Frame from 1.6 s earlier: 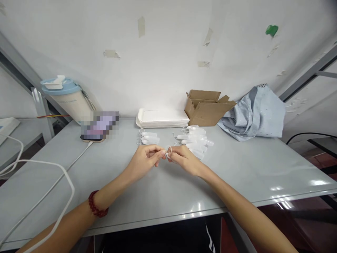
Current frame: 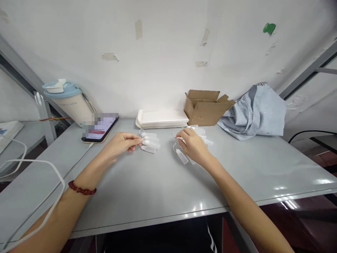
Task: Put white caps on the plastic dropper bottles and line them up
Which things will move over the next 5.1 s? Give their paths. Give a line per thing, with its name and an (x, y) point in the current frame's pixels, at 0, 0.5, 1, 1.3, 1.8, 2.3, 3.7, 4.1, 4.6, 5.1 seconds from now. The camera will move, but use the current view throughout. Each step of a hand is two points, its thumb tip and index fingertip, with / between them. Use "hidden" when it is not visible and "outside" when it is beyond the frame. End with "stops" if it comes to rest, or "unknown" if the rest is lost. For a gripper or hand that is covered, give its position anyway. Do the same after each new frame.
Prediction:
small plastic dropper bottle with white cap: (182, 157) (182, 158) (176, 158) (172, 156) (171, 154) (171, 156) (170, 161) (170, 160) (173, 148) (170, 150)
left hand: (144, 139)/(142, 144) (141, 139)/(140, 143) (147, 138)/(147, 139) (158, 152)/(163, 147) (162, 155)/(163, 157) (164, 155)/(166, 158) (165, 162)/(168, 166) (165, 160)/(167, 164) (161, 148)/(162, 151) (160, 152)/(159, 156)
right hand: (180, 139)/(177, 139) (179, 151)/(184, 155) (176, 160)/(180, 162) (171, 157)/(176, 161) (173, 153)/(179, 161) (174, 155)/(180, 163) (172, 161)/(181, 165) (171, 159)/(180, 165) (168, 150)/(166, 148) (166, 153)/(166, 155)

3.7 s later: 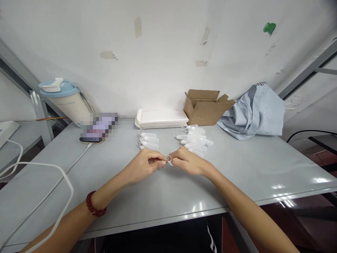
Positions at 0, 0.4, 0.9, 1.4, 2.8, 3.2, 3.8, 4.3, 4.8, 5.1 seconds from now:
small plastic dropper bottle with white cap: (171, 162) (170, 160) (173, 149) (170, 150) (148, 159) stops
small plastic dropper bottle with white cap: hidden hidden hidden hidden hidden hidden (179, 139) (172, 140) (172, 142) (171, 145)
left hand: (165, 162)/(168, 167) (165, 160)/(167, 165) (161, 149)/(162, 151) (160, 152)/(159, 157) (139, 154)/(135, 161) (139, 155)/(133, 160) (140, 147)/(132, 156) (152, 144)/(144, 154) (157, 149)/(158, 149) (159, 149)/(159, 153)
right hand: (172, 161)/(181, 165) (171, 159)/(180, 165) (168, 150)/(166, 148) (166, 153)/(166, 155) (177, 140)/(173, 139) (182, 139)/(177, 137) (183, 141)/(178, 134) (173, 140)/(171, 139) (173, 138)/(172, 144) (173, 139)/(172, 147)

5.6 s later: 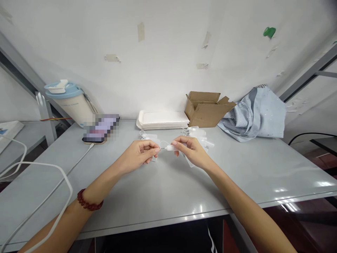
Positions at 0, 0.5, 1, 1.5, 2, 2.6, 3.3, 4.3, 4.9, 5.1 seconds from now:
small plastic dropper bottle with white cap: (172, 148) (171, 148) (170, 151) (170, 151) (169, 150) (168, 150) (168, 151) (151, 152) stops
small plastic dropper bottle with white cap: hidden hidden hidden hidden hidden hidden hidden (185, 143) (176, 143) (175, 143)
left hand: (161, 149)/(160, 154) (161, 150)/(160, 155) (163, 153)/(160, 158) (163, 154)/(161, 158) (162, 150)/(160, 157) (163, 151)/(160, 158) (162, 153)/(159, 158) (143, 149)/(135, 157) (147, 137)/(144, 145) (154, 143)/(153, 146)
right hand: (173, 141)/(172, 150) (172, 143)/(172, 152) (171, 145)/(172, 154) (170, 146)/(170, 154) (170, 146)/(169, 152) (169, 147)/(168, 152) (168, 147)/(168, 152) (186, 145)/(186, 144) (177, 144)/(173, 142) (174, 144)/(170, 143)

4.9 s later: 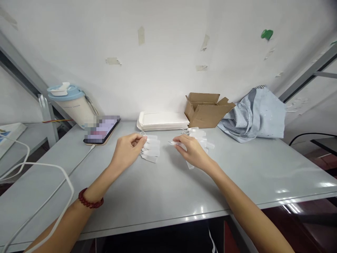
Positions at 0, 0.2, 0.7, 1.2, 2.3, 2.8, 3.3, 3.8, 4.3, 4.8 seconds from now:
small plastic dropper bottle with white cap: (176, 143) (175, 143) (173, 147) (172, 150) (170, 152) (169, 154) (170, 151) (168, 155) (161, 144) (152, 146)
left hand: (147, 138)/(145, 146) (154, 144)/(154, 147) (161, 152)/(162, 156) (161, 149)/(160, 155) (163, 153)/(162, 159) (163, 154)/(161, 161) (158, 146)/(158, 158) (163, 155)/(160, 161) (152, 144)/(149, 151) (145, 140)/(141, 147)
right hand: (177, 145)/(173, 143) (174, 145)/(170, 143) (172, 147)/(167, 147) (172, 149)/(168, 150) (168, 153)/(166, 154) (168, 154)/(164, 156) (169, 151)/(165, 152) (167, 155)/(163, 157) (169, 148)/(168, 141) (183, 142)/(182, 146)

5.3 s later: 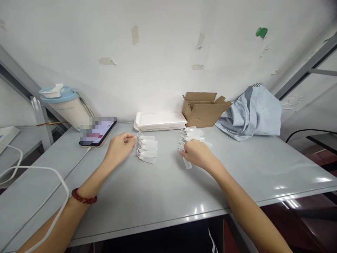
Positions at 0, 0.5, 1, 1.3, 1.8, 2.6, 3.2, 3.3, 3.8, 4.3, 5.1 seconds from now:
small plastic dropper bottle with white cap: (187, 162) (177, 159) (172, 161) (170, 160) (171, 156) (170, 158) (168, 161) (168, 158) (167, 150) (166, 152) (166, 153)
left hand: (138, 137)/(137, 140) (147, 142)/(147, 144) (157, 148)/(157, 153) (159, 151)/(156, 157) (159, 152)/(159, 160) (159, 154)/(159, 162) (161, 157)/(161, 165) (160, 155)/(160, 164) (156, 149)/(155, 155) (157, 152)/(156, 159) (155, 150)/(152, 160)
right hand: (184, 151)/(189, 158) (177, 162)/(183, 164) (167, 160)/(169, 162) (166, 162)/(167, 161) (166, 157)/(164, 158) (165, 159)/(164, 161) (165, 163)/(162, 164) (164, 160)/(163, 161) (166, 153)/(164, 154) (165, 154)/(162, 155) (164, 155)/(162, 157)

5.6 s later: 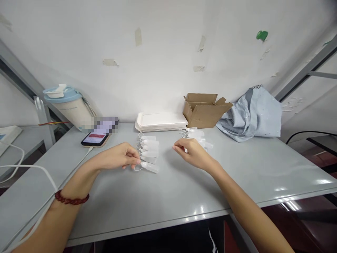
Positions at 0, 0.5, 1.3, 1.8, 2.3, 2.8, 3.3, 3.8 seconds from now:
small plastic dropper bottle with white cap: hidden hidden (187, 154) (178, 149) (176, 149) stops
left hand: (143, 163)/(137, 169) (138, 156)/(129, 164) (151, 151)/(142, 159) (159, 153)/(160, 149) (159, 151)/(159, 155) stops
right hand: (175, 147)/(176, 153) (188, 146)/(191, 153) (189, 155)/(188, 155) (175, 149)/(172, 152) (172, 150)/(170, 153) (173, 148)/(169, 148) (171, 150)/(168, 149) (171, 150)/(168, 150)

